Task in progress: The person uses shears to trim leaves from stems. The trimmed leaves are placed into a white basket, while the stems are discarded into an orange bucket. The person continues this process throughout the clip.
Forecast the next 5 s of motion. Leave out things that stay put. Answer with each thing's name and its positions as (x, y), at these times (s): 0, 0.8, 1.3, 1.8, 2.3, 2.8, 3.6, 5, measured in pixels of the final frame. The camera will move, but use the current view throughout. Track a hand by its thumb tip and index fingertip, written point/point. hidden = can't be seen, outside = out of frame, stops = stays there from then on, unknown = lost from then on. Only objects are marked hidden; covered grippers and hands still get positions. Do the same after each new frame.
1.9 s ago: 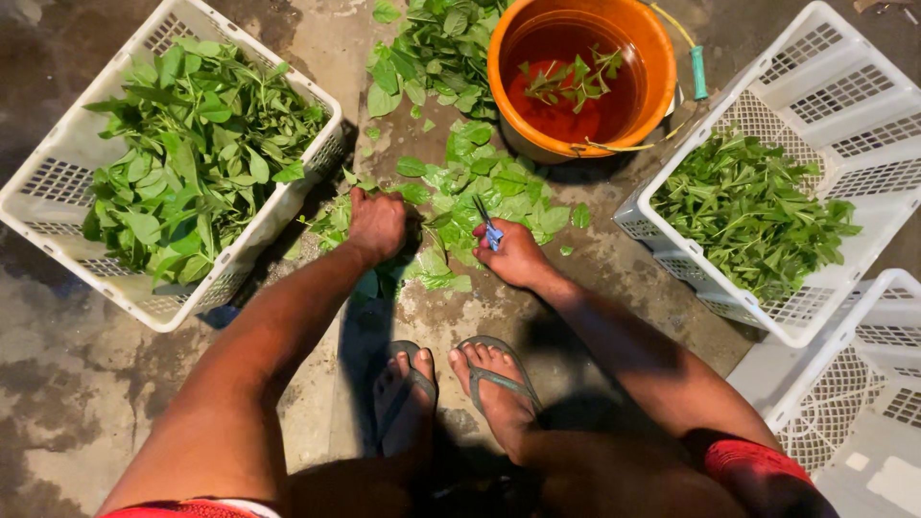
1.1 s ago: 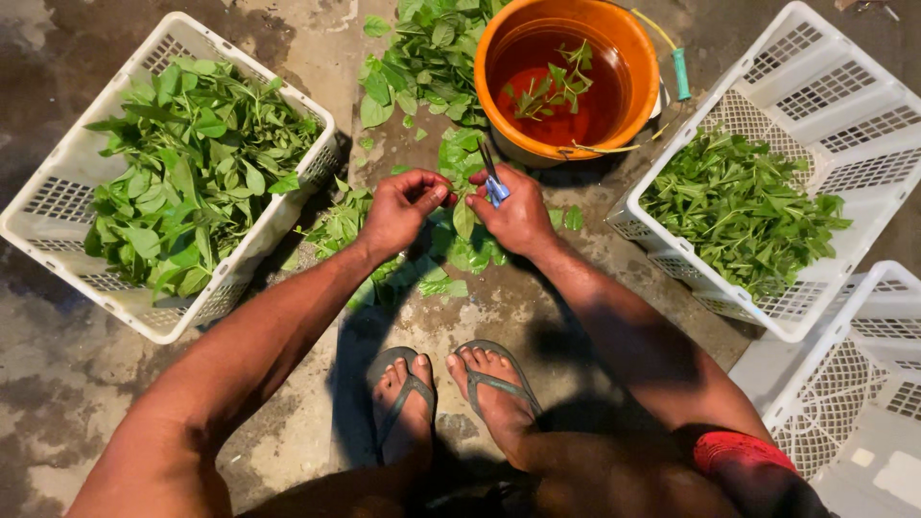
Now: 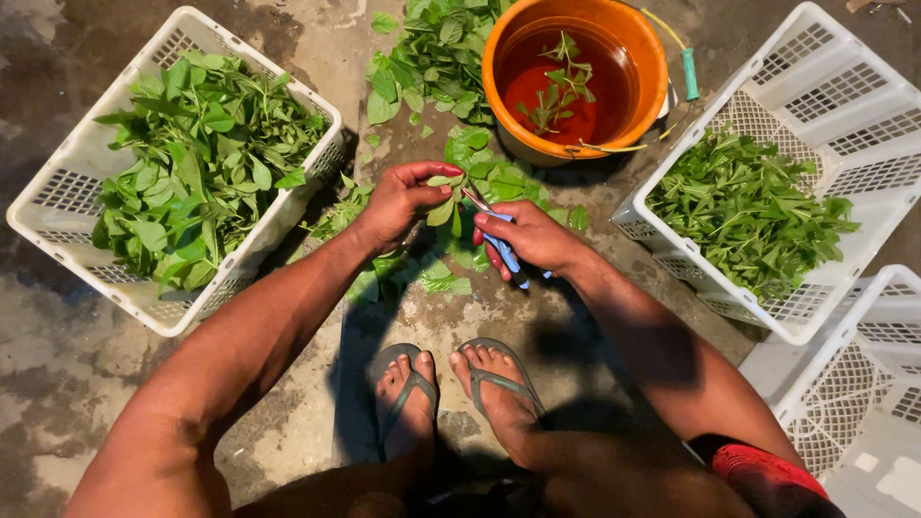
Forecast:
blue-handled shears: (497, 230) (500, 229) (499, 228) (497, 225) (512, 189) (516, 183) (503, 230) (502, 230)
left hand: (449, 194)/(459, 175) (447, 195)/(458, 176) (450, 198)/(459, 179) (451, 204)/(462, 187) (452, 203)/(464, 184) (466, 219)/(474, 201) (447, 194)/(465, 186) (453, 200)/(459, 183)
right hand: (480, 217)/(481, 241) (486, 220)/(487, 244) (485, 216)/(486, 242) (483, 220)/(488, 243) (483, 201)/(479, 194) (485, 191)/(488, 194) (485, 239)/(487, 248) (483, 233)/(488, 250)

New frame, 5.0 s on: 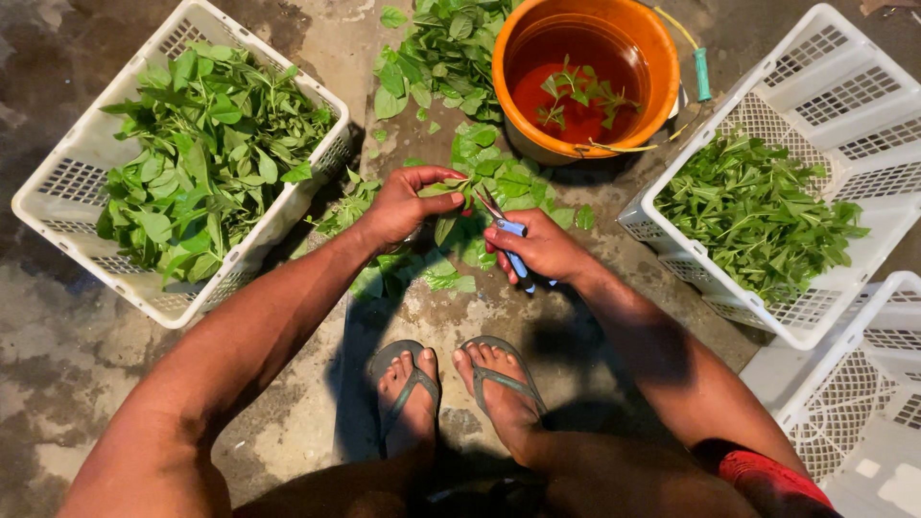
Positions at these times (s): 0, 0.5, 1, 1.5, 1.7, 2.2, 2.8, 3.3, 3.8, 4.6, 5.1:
blue-handled shears: (508, 230) (502, 230) (503, 228) (505, 232) (502, 232) (504, 230) (518, 204) (528, 196) (515, 209) (489, 233) (501, 223)
leafy green sprig: (450, 200) (449, 200) (451, 202) (451, 207) (452, 211) (452, 217) (458, 227) (482, 212) (472, 174) (464, 176) (463, 171)
left hand: (459, 199)/(466, 182) (466, 206)/(466, 185) (467, 207)/(464, 189) (452, 194)/(463, 187) (453, 200)/(468, 189) (456, 203)/(470, 198) (464, 212)/(480, 200) (449, 203)/(470, 183) (476, 208)/(476, 199) (445, 189)/(441, 181) (439, 180)/(434, 175)
right hand: (489, 232)/(493, 250) (484, 230)/(487, 250) (484, 228)/(491, 249) (488, 231)/(490, 252) (484, 234)/(487, 254) (482, 233)/(493, 252) (490, 213)/(488, 204) (507, 198)/(502, 195) (492, 210)/(490, 210) (466, 248)/(470, 238) (475, 241)/(490, 237)

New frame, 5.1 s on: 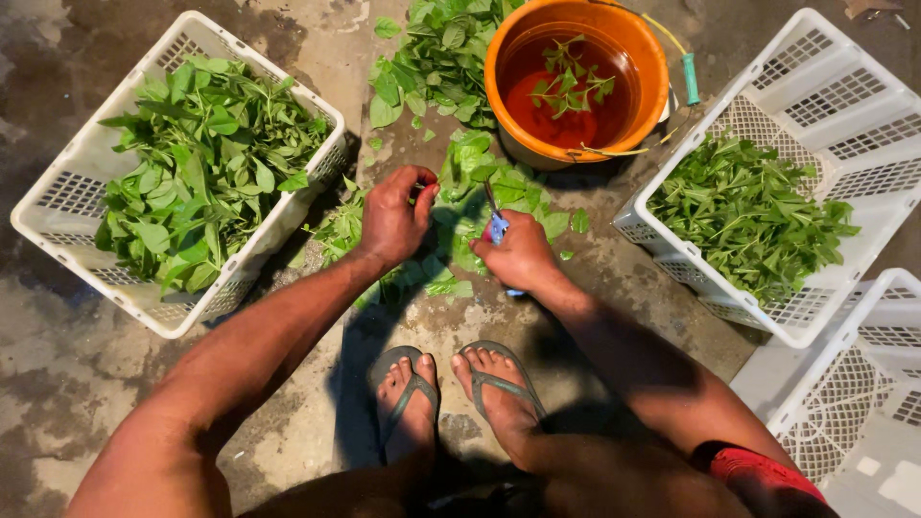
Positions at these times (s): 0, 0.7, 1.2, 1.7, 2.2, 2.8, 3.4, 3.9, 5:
blue-handled shears: (498, 227) (503, 216) (510, 216) (584, 145) (548, 179) (519, 212) (484, 217) (512, 210) (514, 212)
leafy green sprig: (459, 177) (461, 182) (471, 221) (538, 138) (557, 105) hidden hidden hidden hidden
leafy green sprig: hidden hidden hidden hidden hidden (399, 187) (450, 166) stops
left hand: (436, 186)/(431, 181) (442, 208)/(443, 202) (446, 236)/(447, 231) (371, 184)/(369, 178) (364, 207)/(354, 191) (367, 185)/(372, 181) (424, 183)/(433, 168) (423, 197)/(434, 189) (430, 189)/(440, 192)
right hand: (473, 245)/(487, 242) (494, 243)/(501, 210) (490, 235)/(489, 218) (552, 146)/(557, 138) (519, 183)/(521, 174) (494, 222)/(495, 215) (466, 241)/(466, 218) (494, 238)/(501, 224) (501, 238)/(505, 194)

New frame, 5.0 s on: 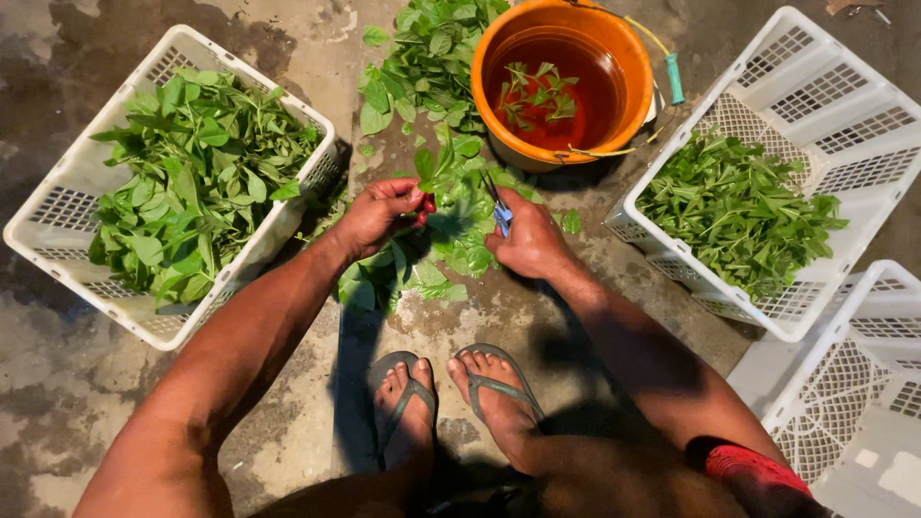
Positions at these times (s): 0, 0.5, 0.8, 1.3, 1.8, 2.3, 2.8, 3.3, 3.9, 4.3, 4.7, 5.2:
blue-handled shears: (502, 213) (496, 215) (485, 224) (503, 198) (567, 168) (518, 213) (508, 211) (503, 226) (494, 244) (493, 218) (497, 226) (503, 227)
leafy green sprig: (435, 171) (452, 201) (452, 214) (465, 218) (560, 124) hidden hidden hidden hidden hidden hidden hidden
broad-leaved green sprig: hidden hidden hidden hidden hidden (430, 232) (465, 192) (445, 159) (438, 153) (450, 163) (464, 174) (468, 189)
left hand: (419, 193)/(429, 196) (428, 209)/(435, 217) (429, 227)/(434, 233) (438, 212)/(442, 221) (376, 252)/(382, 235) (415, 246)/(413, 234) (437, 198)/(442, 181) (441, 193)/(436, 177) (436, 186)/(433, 169) (447, 198)/(446, 182) (449, 205)/(449, 193) (449, 211)/(452, 200)
right hand: (490, 239)/(493, 196) (488, 238)/(489, 223) (494, 246)/(489, 225) (475, 207)/(477, 208) (542, 160)/(545, 146) (492, 216)/(491, 209) (499, 200)/(490, 201) (486, 229)/(484, 222) (478, 252)/(481, 240) (475, 232)/(487, 217) (483, 249)/(493, 229) (494, 257)/(495, 233)

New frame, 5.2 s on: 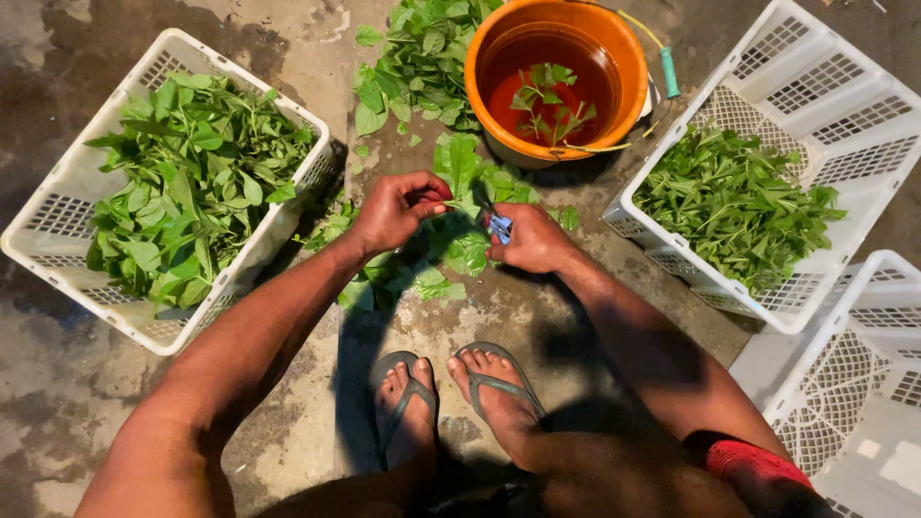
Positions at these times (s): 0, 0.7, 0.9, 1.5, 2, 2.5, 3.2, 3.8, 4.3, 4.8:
blue-handled shears: (498, 224) (507, 207) (529, 165) (541, 179) (519, 201) (486, 230) (489, 210) (485, 215) (490, 221) (585, 135)
broad-leaved green sprig: (462, 187) (475, 226) (519, 129) hidden hidden hidden hidden hidden hidden hidden
small green sprig: hidden hidden hidden hidden hidden (390, 193) (453, 195) (455, 204) (461, 238) (556, 117)
left hand: (443, 210)/(445, 199) (452, 232)/(462, 225) (415, 194)/(423, 173) (320, 234)/(321, 221) (318, 228)/(317, 225) (371, 205)/(368, 195) (436, 211)/(437, 202) (436, 216)/(440, 207) (445, 248)/(450, 241) (323, 220)/(332, 195)
right hand: (490, 255)/(490, 230) (480, 219)/(481, 215) (500, 169)/(503, 169) (512, 179)/(519, 162) (492, 205)/(494, 192) (473, 248)/(477, 230) (483, 229)/(492, 214) (486, 232)/(477, 204) (470, 239)/(471, 231) (554, 132)/(559, 115)

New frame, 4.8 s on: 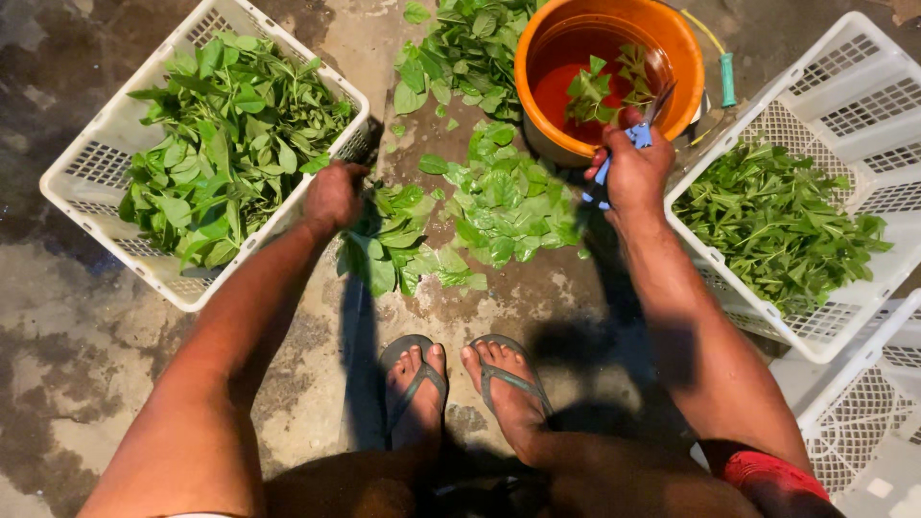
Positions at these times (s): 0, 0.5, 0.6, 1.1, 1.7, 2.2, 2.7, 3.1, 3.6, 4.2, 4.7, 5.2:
blue-handled shears: (636, 137) (559, 192) (554, 197) (505, 227) (527, 206) (515, 210) (535, 196) (640, 137) (553, 192) (538, 213) (524, 220) (505, 216)
small green sprig: hidden hidden hidden (448, 172) (485, 176) (488, 195) (499, 210) (610, 120) hidden hidden hidden hidden
small green sprig: hidden hidden hidden hidden hidden hidden hidden hidden hidden hidden (444, 167) (485, 182)
left hand: (355, 197)/(366, 173) (349, 190)/(355, 189) (350, 188)/(355, 186) (432, 189)/(428, 188) (469, 198)/(470, 192) (473, 205)/(475, 198) (465, 230)/(470, 225) (349, 193)/(354, 178) (378, 216)/(390, 214) (376, 215)/(403, 215) (425, 177)/(419, 169) (472, 198)/(469, 186)
right hand: (604, 130)/(611, 114) (532, 195)/(532, 182) (526, 201)/(527, 190) (492, 245)/(503, 231) (511, 227)/(523, 217) (504, 228)/(509, 211) (508, 202)/(514, 198) (607, 127)/(621, 109) (527, 194)/(528, 183) (515, 218)/(515, 209) (502, 231)/(506, 221) (487, 236)/(498, 224)

